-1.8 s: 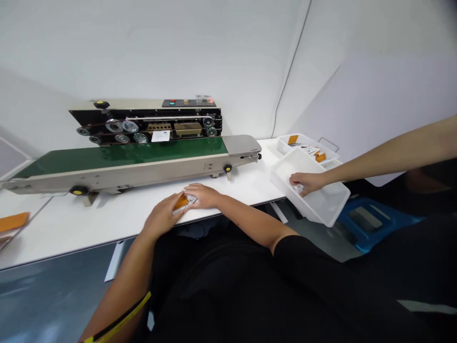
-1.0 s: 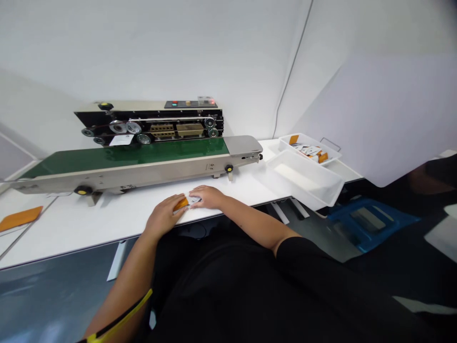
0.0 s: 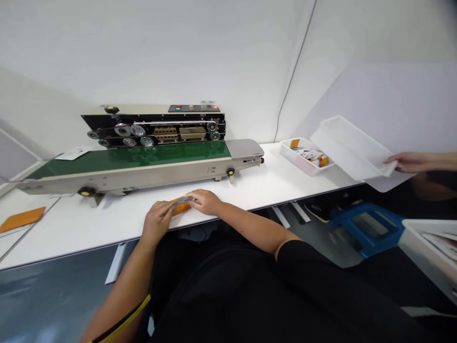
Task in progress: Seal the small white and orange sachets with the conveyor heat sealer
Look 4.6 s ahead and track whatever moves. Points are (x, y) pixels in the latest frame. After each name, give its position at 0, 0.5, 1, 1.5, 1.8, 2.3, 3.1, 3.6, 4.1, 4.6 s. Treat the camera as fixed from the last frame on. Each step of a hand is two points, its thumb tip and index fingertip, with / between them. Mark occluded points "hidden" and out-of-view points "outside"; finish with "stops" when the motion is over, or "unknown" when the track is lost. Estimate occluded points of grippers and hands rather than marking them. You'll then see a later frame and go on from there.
white sachet: (183, 200) (221, 136) (212, 135) (182, 139) (182, 139) (182, 139) (182, 139) (182, 139) (182, 139) hidden
orange sachet: (181, 208) (178, 205) (176, 205) (169, 207) (180, 206) (184, 197) (179, 163) (212, 136) (187, 137) (187, 137)
white sachet: hidden hidden hidden (177, 220) (175, 211) (174, 206) (179, 209) (178, 209) (185, 215) (183, 209)
left hand: (175, 207)/(180, 204) (176, 206)/(178, 202) (176, 206)/(178, 203) (166, 202)/(167, 196) (176, 205)/(175, 199) (181, 208)/(177, 195) (181, 209)/(181, 206) (181, 209)/(180, 206) (190, 226)/(195, 211) (175, 209)/(180, 206)
right hand: (188, 203)/(182, 199) (227, 143)/(225, 141) (220, 136)/(220, 137) (179, 223)/(172, 208) (187, 208)/(178, 207) (191, 196)/(191, 190) (205, 160)/(207, 161) (225, 136)/(226, 136) (195, 183)/(192, 178) (186, 216)/(179, 203)

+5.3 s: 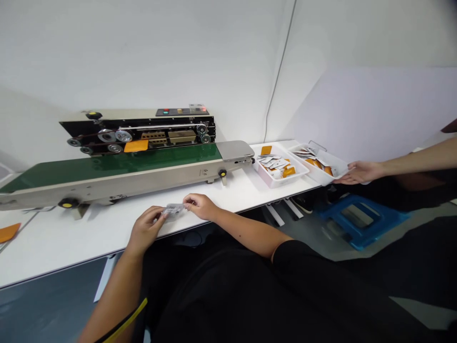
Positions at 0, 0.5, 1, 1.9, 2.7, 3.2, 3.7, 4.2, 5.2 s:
white sachet: (176, 210) (176, 214) (173, 209) (204, 140) (171, 141) (171, 141) (171, 141) (171, 141) hidden
bunch of sachets: hidden hidden hidden hidden hidden hidden (278, 160) (286, 136) (187, 207)
right hand: (184, 207)/(182, 206) (181, 211)/(179, 213) (180, 209)/(178, 209) (209, 138)/(211, 140) (284, 176)/(273, 163) (284, 176)/(272, 161) (282, 162)/(280, 158) (284, 143)/(288, 137) (195, 212)/(189, 200)

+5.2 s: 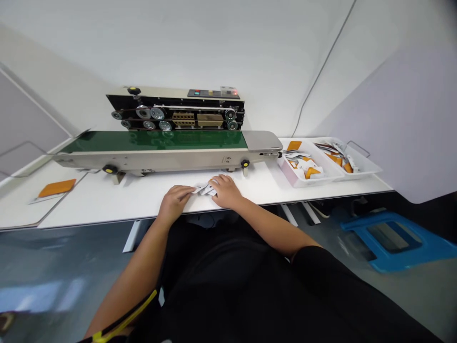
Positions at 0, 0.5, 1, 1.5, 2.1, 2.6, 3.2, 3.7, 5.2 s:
bunch of sachets: (206, 190) (211, 185) (211, 182) (219, 181) (219, 181) (219, 181) hidden hidden hidden
white sachet: (199, 190) (182, 184) (188, 177) (200, 180) (231, 140) (222, 133) (213, 126) stops
white sachet: hidden hidden hidden hidden (215, 183) (215, 183) (203, 189) (203, 187) (240, 123)
left hand: (191, 193)/(195, 191) (174, 185)/(172, 184) (182, 187)/(182, 185) (194, 199)/(197, 193) stops
right hand: (213, 195)/(208, 183) (219, 193)/(212, 178) (213, 197)/(204, 183) (207, 199)/(200, 187) (236, 153)/(235, 147) unknown

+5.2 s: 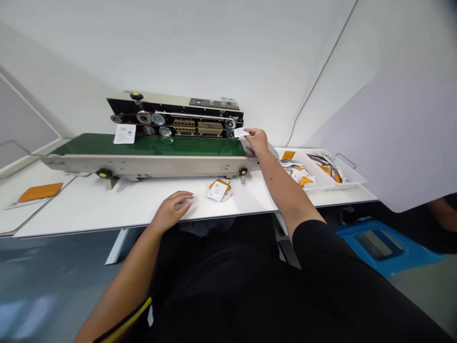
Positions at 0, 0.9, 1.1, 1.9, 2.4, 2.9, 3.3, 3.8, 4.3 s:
white sachet: (241, 132) (205, 132) (205, 132) (205, 132) (205, 132) (205, 132) (205, 132) hidden hidden
white sachet: (217, 191) (213, 194) (220, 187) (247, 134) (232, 133) (211, 131) stops
orange sachet: (224, 185) (224, 185) (224, 185) (224, 185) (224, 185) (212, 186) (209, 199) (210, 196) (227, 178)
white sachet: hidden hidden hidden hidden hidden hidden hidden (199, 201) (185, 193)
left hand: (192, 202)/(193, 199) (193, 203)/(194, 200) (193, 203)/(194, 200) (193, 203)/(194, 200) (193, 203)/(194, 200) (193, 203)/(194, 200) (201, 210)/(201, 191) (196, 203)/(198, 197) (186, 196)/(187, 195)
right hand: (245, 137)/(243, 130) (216, 200)/(206, 189) (219, 189)/(212, 183) (251, 137)/(247, 135) (235, 139)/(233, 133) (207, 199)/(206, 184) (211, 201)/(198, 197) (214, 196)/(203, 195) (226, 179)/(226, 176)

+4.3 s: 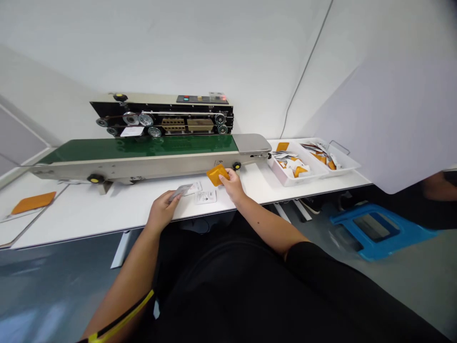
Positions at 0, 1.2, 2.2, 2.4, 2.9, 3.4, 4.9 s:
orange sachet: (218, 174) (212, 128) (163, 131) (163, 131) (163, 131) (163, 131) hidden
white sachet: (180, 192) (172, 191) (226, 128) (224, 127) (212, 129) (47, 135) (47, 135)
white sachet: (194, 188) (194, 188) (194, 188) (194, 188) (194, 188) (194, 193) (220, 131)
left hand: (180, 195)/(181, 194) (175, 196)/(177, 197) (194, 205)/(191, 188) (193, 203)/(190, 188) (193, 202)/(191, 187) (182, 197)/(186, 193) (179, 202)/(182, 192)
right hand: (219, 175)/(220, 173) (220, 134)/(221, 130) (234, 133)/(235, 129) (230, 133)/(232, 130) (224, 131)/(223, 128) (201, 204)/(197, 186) (223, 140)/(224, 137)

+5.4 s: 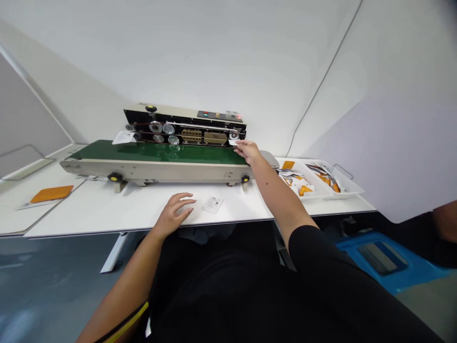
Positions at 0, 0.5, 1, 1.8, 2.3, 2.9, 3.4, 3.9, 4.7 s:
white sachet: (234, 142) (218, 141) (218, 141) (218, 141) (218, 141) (218, 141) hidden hidden hidden
white sachet: (212, 205) (209, 209) (204, 201) (202, 199) (231, 162) (236, 142) (226, 139) stops
left hand: (192, 208)/(195, 204) (196, 208)/(197, 205) (198, 212)/(198, 207) (194, 207)/(195, 198) (199, 213)/(198, 192) (196, 210)/(199, 195) (199, 208)/(201, 198) (200, 207)/(203, 196) (199, 208)/(199, 201)
right hand: (236, 146)/(237, 142) (212, 227)/(205, 203) (204, 205)/(203, 204) (211, 201)/(210, 192) (232, 168)/(232, 166) (245, 142)/(246, 143) (297, 179)/(295, 168) (284, 175)/(281, 167) (291, 166)/(290, 160)

